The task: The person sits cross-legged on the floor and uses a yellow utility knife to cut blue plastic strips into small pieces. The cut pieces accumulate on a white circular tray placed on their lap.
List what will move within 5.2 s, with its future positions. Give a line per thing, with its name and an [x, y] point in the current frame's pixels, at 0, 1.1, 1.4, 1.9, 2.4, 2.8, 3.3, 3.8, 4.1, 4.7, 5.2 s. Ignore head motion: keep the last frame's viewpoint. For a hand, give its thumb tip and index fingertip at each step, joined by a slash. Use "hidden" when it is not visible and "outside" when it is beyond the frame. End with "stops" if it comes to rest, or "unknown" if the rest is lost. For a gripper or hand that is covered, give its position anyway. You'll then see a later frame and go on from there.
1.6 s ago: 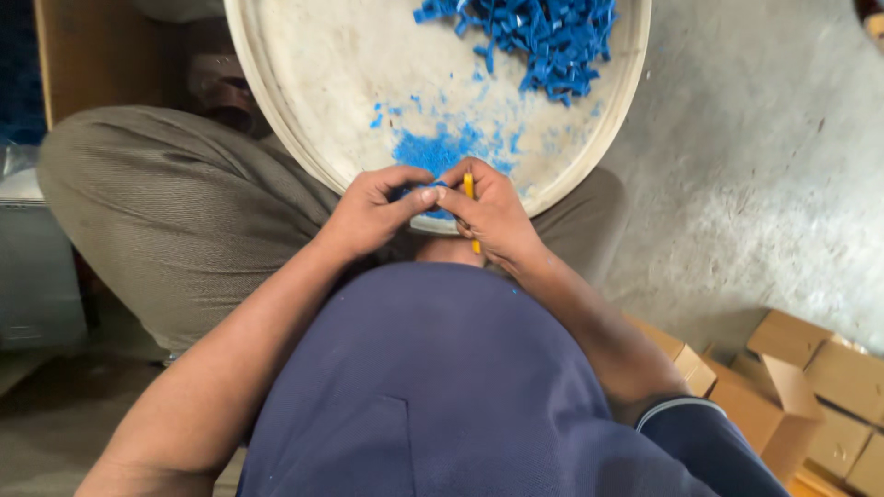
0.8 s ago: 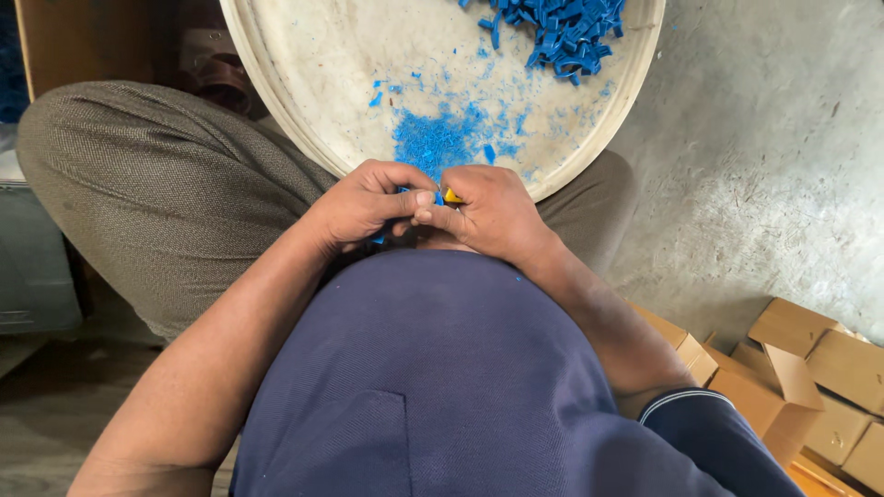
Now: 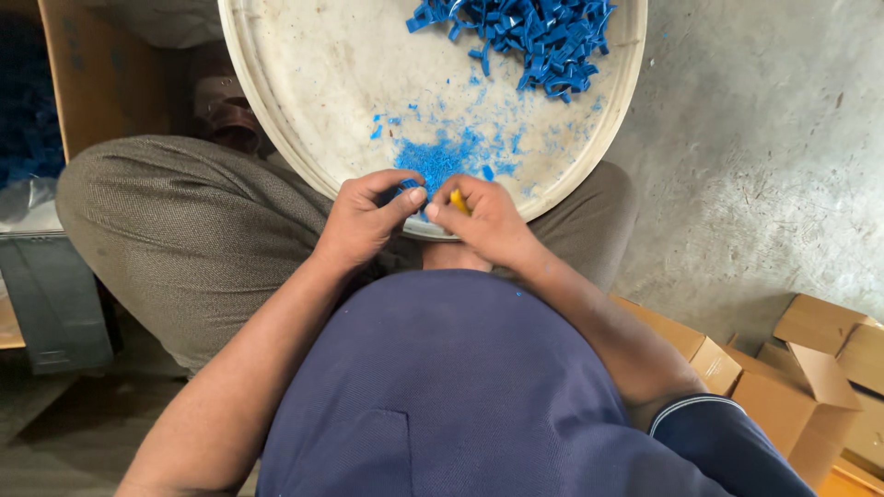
yellow utility knife: [460, 203] [453, 215] [448, 206] [453, 214] [482, 196] [473, 191] [455, 200] [471, 192] [503, 195] stops
handful of blue plastic pieces: [412, 193] [416, 207] [409, 216] [409, 214] [406, 208] [395, 198] [419, 199] stops
left hand: [421, 197]/[424, 188] [425, 209]/[432, 216] [424, 208]/[433, 216] [426, 205]/[434, 213] [413, 185]/[429, 180] stops
right hand: [431, 209]/[439, 208] [415, 229]/[457, 216] [414, 230]/[452, 211] [416, 224]/[459, 215] [453, 186]/[449, 183] [435, 196]/[443, 171] [417, 221]/[457, 207] [427, 219]/[461, 198] [431, 218]/[461, 195] [434, 219]/[468, 209] [430, 217]/[465, 197]

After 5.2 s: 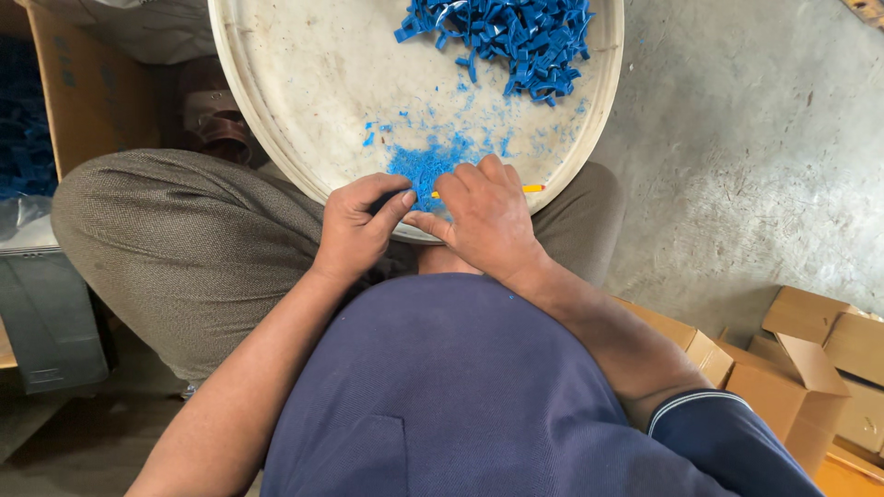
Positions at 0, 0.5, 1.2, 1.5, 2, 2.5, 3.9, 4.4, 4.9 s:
yellow utility knife: [486, 192] [485, 193] [487, 196] [485, 196] [438, 221] [421, 170] [459, 145] [624, 212] hidden
handful of blue plastic pieces: [395, 202] [395, 203] [393, 207] [393, 202] [387, 230] [377, 213] [393, 167] [295, 139] outside
left hand: [409, 198]/[407, 189] [411, 199]/[409, 192] [409, 201]/[406, 193] [409, 196]/[407, 187] [401, 200]/[409, 207] [372, 185]/[389, 178] [423, 159]/[414, 155] [334, 141]/[328, 140] outside
right hand: [411, 221]/[444, 199] [414, 224]/[444, 202] [412, 227]/[444, 204] [413, 226]/[445, 208] [410, 227]/[410, 210] [407, 182]/[407, 147] [448, 147]/[443, 132] [608, 198]/[612, 191] [547, 335]/[546, 338]

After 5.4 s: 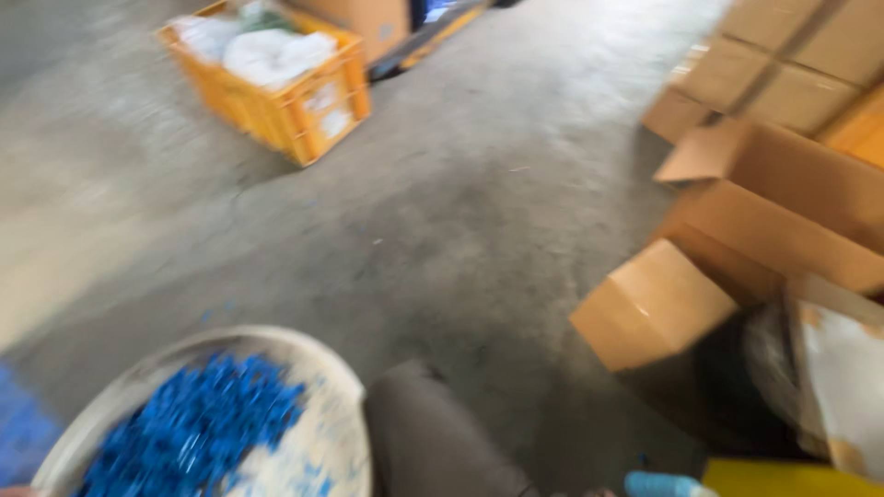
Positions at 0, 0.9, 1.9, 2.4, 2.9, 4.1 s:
yellow utility knife: hidden [187, 392] hidden hidden hidden outside
left hand: [80, 442]/[78, 447] outside outside outside outside outside
right hand: [583, 446]/[589, 447] [192, 420]/[183, 407] unknown

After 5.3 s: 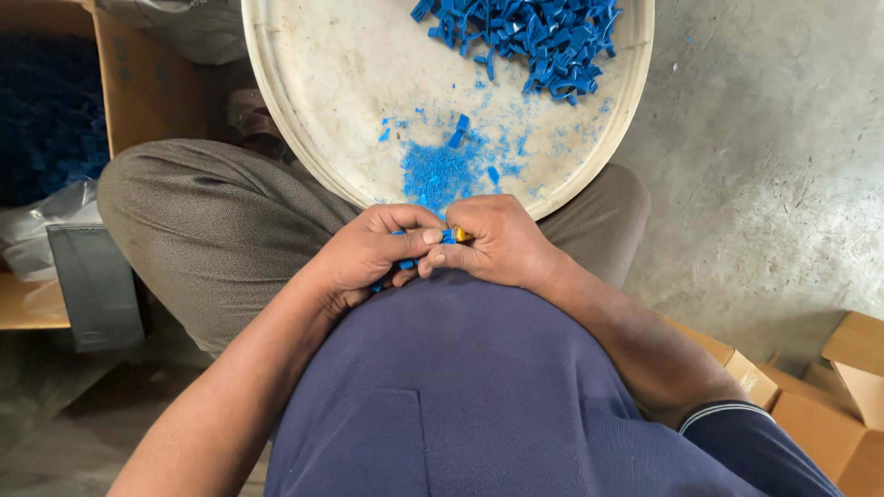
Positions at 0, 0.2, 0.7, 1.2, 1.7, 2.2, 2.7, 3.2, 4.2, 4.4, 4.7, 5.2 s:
yellow utility knife: [460, 235] [463, 236] [490, 198] [454, 210] [461, 230] [507, 205] [506, 206] [505, 207] [486, 204] [469, 207] [463, 223] [464, 229]
handful of blue plastic pieces: [407, 257] [408, 256] [407, 238] [404, 220] [403, 222] [406, 218] [409, 221] [408, 224] [410, 223] [410, 225] stops
left hand: [436, 232]/[442, 244] [434, 230]/[442, 240] [422, 207]/[436, 202] [429, 213]/[432, 204] [428, 208]/[430, 199] [425, 210]/[427, 199] [430, 212]/[432, 202] [430, 213]/[430, 205] [441, 224]/[444, 212] [435, 221]/[447, 221] [440, 230]/[449, 237] [440, 233]/[446, 242]
right hand: [428, 261]/[465, 242] [425, 258]/[462, 239] [458, 205]/[459, 199] [422, 249]/[459, 215] [424, 247]/[466, 233] [433, 240]/[460, 204] [438, 246]/[465, 210] [442, 245]/[468, 219] [448, 211]/[455, 208] [440, 243]/[452, 207] [428, 256]/[472, 229] [430, 260]/[470, 234]

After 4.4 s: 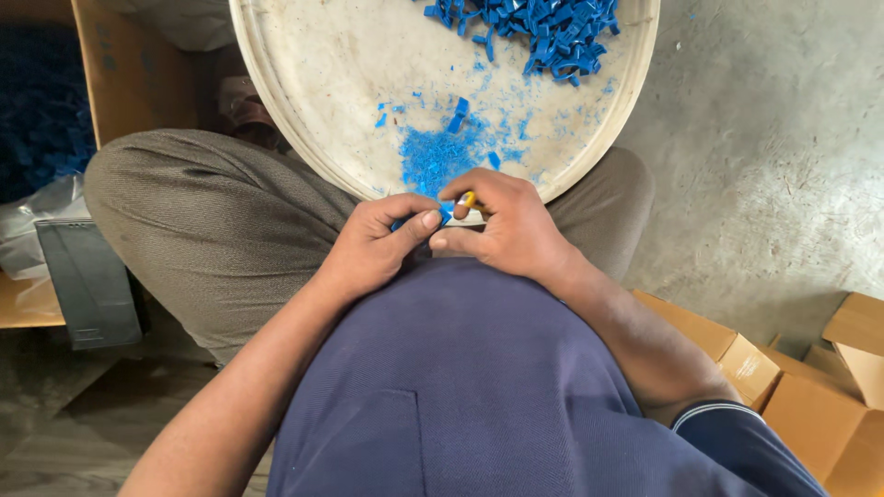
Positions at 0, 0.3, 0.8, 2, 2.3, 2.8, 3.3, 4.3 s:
yellow utility knife: [468, 202] [463, 218] [464, 223] [478, 201] [461, 207] [451, 205] [451, 198] [458, 194]
handful of blue plastic pieces: [409, 221] [412, 227] [413, 226] [388, 233] [389, 223] stops
single blue plastic strip: [459, 115] [459, 115] [459, 115] [429, 197] [428, 205] [434, 210] [435, 204] [427, 195]
left hand: [434, 217]/[446, 216] [439, 226]/[449, 232] [440, 229]/[446, 237] [405, 194]/[420, 193] [417, 201]/[431, 201] [422, 205]/[433, 212] [422, 202]/[436, 206] [418, 190]/[433, 195]
right hand: [440, 239]/[451, 202] [428, 252]/[472, 224] [429, 256]/[470, 228] [445, 200]/[449, 188] [430, 220]/[438, 200] [418, 228]/[458, 208] [418, 223]/[457, 205] [428, 203]/[445, 195]

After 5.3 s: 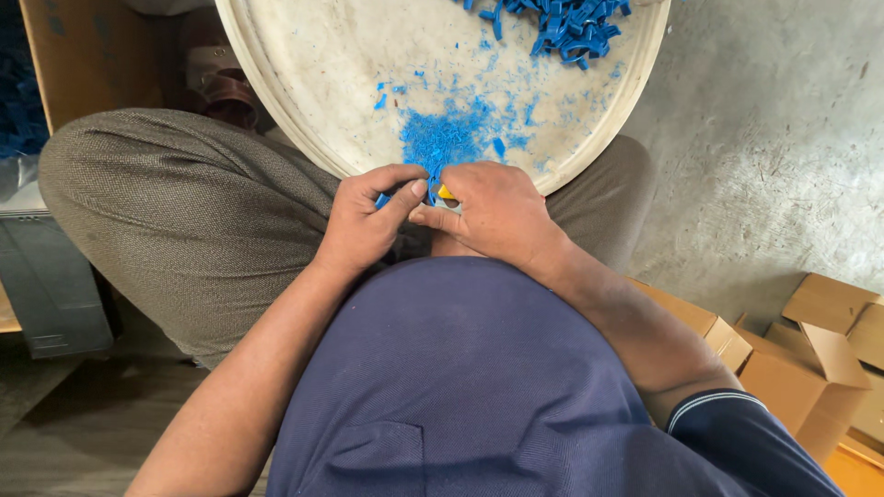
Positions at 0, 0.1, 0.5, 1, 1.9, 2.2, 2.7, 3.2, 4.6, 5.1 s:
yellow utility knife: [449, 193] [454, 198] [498, 179] [500, 177] [506, 179] [503, 177] [505, 178] [457, 212] stops
handful of blue plastic pieces: [384, 202] [385, 200] [384, 202] [385, 201] [381, 204] [383, 205] [386, 204] [379, 201] [392, 232] [394, 223]
single blue plastic strip: [432, 191] [433, 189] [430, 187] [430, 186] [429, 186] [429, 187] [430, 186] [427, 199] [438, 213] [433, 204]
left hand: [421, 188]/[426, 180] [421, 188]/[426, 180] [419, 187]/[422, 175] [420, 187]/[422, 176] [418, 187]/[419, 177] [417, 190]/[419, 180] [419, 190]/[418, 179] [418, 189]/[427, 186] [427, 212]/[428, 226] [421, 209]/[425, 220]
right hand: [415, 218]/[459, 202] [416, 218]/[462, 206] [421, 215]/[450, 179] [424, 215]/[454, 180] [425, 214]/[464, 194] [426, 214]/[458, 187] [426, 213]/[459, 193] [428, 221]/[429, 189] [418, 238]/[459, 211] [420, 231]/[459, 213]

